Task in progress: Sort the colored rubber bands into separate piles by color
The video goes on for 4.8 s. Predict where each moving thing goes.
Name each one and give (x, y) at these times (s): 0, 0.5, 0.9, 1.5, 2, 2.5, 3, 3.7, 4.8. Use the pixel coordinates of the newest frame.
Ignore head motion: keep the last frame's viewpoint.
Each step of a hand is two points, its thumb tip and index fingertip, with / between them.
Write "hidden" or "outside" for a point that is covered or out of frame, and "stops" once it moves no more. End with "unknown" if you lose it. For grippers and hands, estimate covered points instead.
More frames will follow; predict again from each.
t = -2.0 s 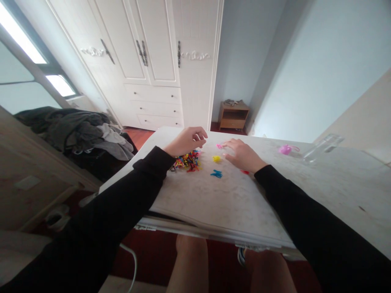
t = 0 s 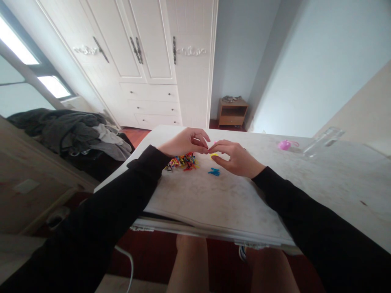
red rubber band: hidden hidden hidden (207, 152) (241, 163) hidden hidden hidden hidden
left hand: (208, 153)/(208, 144) (207, 156)/(208, 146) (208, 155)/(208, 146) (208, 152)/(208, 145) (208, 152)/(207, 146) (208, 152)/(208, 146) (208, 152)/(208, 146) (208, 150)/(208, 145) (207, 145)/(205, 142)
right hand: (212, 157)/(207, 158) (223, 145)/(221, 146) (220, 149)/(216, 146) (211, 158)/(206, 158) (226, 148)/(242, 162) (224, 145)/(230, 156) (216, 150)/(219, 158) (213, 153)/(212, 155) (247, 146)/(245, 147)

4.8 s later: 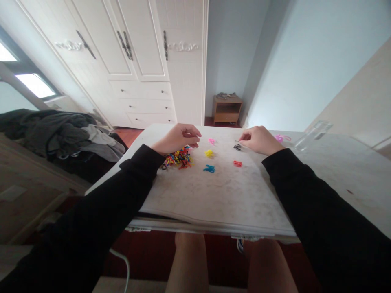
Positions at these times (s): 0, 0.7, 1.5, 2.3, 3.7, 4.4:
blue rubber band: hidden hidden hidden (197, 148) (209, 164) hidden
left hand: (201, 142)/(199, 139) (195, 144)/(196, 142) (190, 154)/(193, 151) (196, 154)/(197, 147) (205, 158)/(204, 149) (208, 160)/(206, 151)
right hand: (242, 142)/(239, 143) (242, 140)/(240, 142) (241, 140)/(239, 144) (234, 140)/(234, 144) (211, 165)/(209, 166) (210, 156)/(209, 159)

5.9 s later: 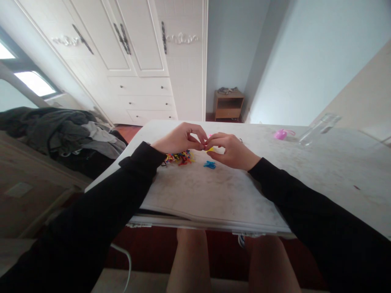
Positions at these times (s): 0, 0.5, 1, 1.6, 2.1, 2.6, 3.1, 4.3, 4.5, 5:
pink rubber band: (206, 146) (215, 137) hidden hidden hidden hidden hidden hidden hidden hidden
left hand: (207, 150)/(205, 143) (207, 146)/(203, 140) (208, 147)/(203, 142) (211, 147)/(207, 142) (208, 146)/(204, 140) (193, 141)/(195, 139) (187, 148)/(190, 146) (189, 149)/(191, 146) (188, 148)/(190, 146) (187, 146)/(192, 147)
right hand: (208, 152)/(205, 155) (217, 142)/(215, 140) (217, 138)/(214, 136) (206, 147)/(206, 149) (214, 150)/(214, 154) (211, 163)/(214, 165) stops

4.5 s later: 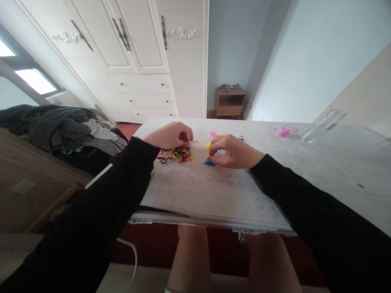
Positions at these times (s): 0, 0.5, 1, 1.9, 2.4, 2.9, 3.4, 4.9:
black rubber band: hidden hidden hidden (208, 142) (240, 131) hidden hidden hidden
left hand: (188, 145)/(190, 144) (187, 143)/(192, 144) (187, 141)/(193, 143) (209, 145)/(205, 139) (209, 148)/(204, 140) (209, 147)/(203, 140) (208, 145)/(204, 138) (207, 142)/(203, 136)
right hand: (212, 158)/(214, 163) (211, 159)/(215, 163) (211, 158)/(214, 163) (213, 144)/(213, 145) (245, 131)/(242, 133) (241, 135)/(239, 136) (211, 151)/(206, 151) (215, 145)/(213, 142)

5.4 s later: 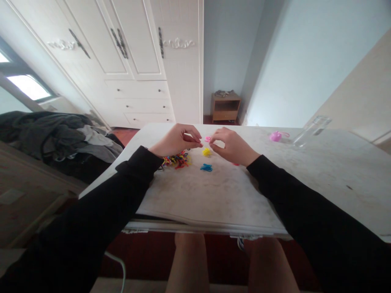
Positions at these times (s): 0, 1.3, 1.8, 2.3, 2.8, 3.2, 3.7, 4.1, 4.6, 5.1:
red rubber band: (201, 145) (235, 157) hidden hidden hidden hidden hidden hidden hidden hidden
black rubber band: hidden hidden hidden hidden (200, 148) (201, 148) (204, 149) (233, 135) hidden hidden
left hand: (204, 147)/(198, 142) (188, 149)/(191, 148) (188, 147)/(192, 145) (201, 150)/(200, 145) (202, 150)/(200, 148) stops
right hand: (210, 145)/(209, 147) (237, 157)/(236, 158) (233, 154)/(233, 154) (214, 155)/(210, 154) (208, 163)/(195, 155) (209, 160)/(197, 155) (212, 153)/(206, 152) (237, 136)/(234, 138) (238, 139)/(236, 142) (211, 157)/(204, 156)

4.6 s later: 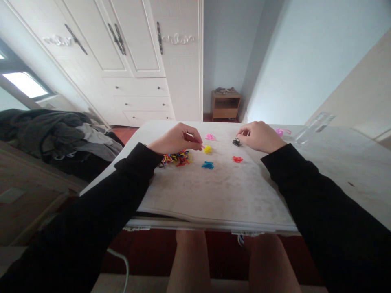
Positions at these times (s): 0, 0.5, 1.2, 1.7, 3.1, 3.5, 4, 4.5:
pink rubber band: (203, 148) (203, 148) (212, 137) hidden hidden hidden hidden hidden
pink rubber band: hidden hidden hidden hidden hidden (193, 143) (196, 143) (212, 136)
left hand: (205, 150)/(200, 146) (205, 150)/(201, 146) (202, 134)/(197, 130) (191, 135)/(191, 133) (186, 138)/(188, 136) (197, 138)/(193, 134) stops
right hand: (239, 137)/(237, 140) (212, 155)/(205, 154) (216, 144)/(213, 140) (220, 142)/(217, 137) (219, 144)/(218, 143) (210, 148)/(205, 144) (203, 163)/(192, 153) (217, 143)/(214, 138)

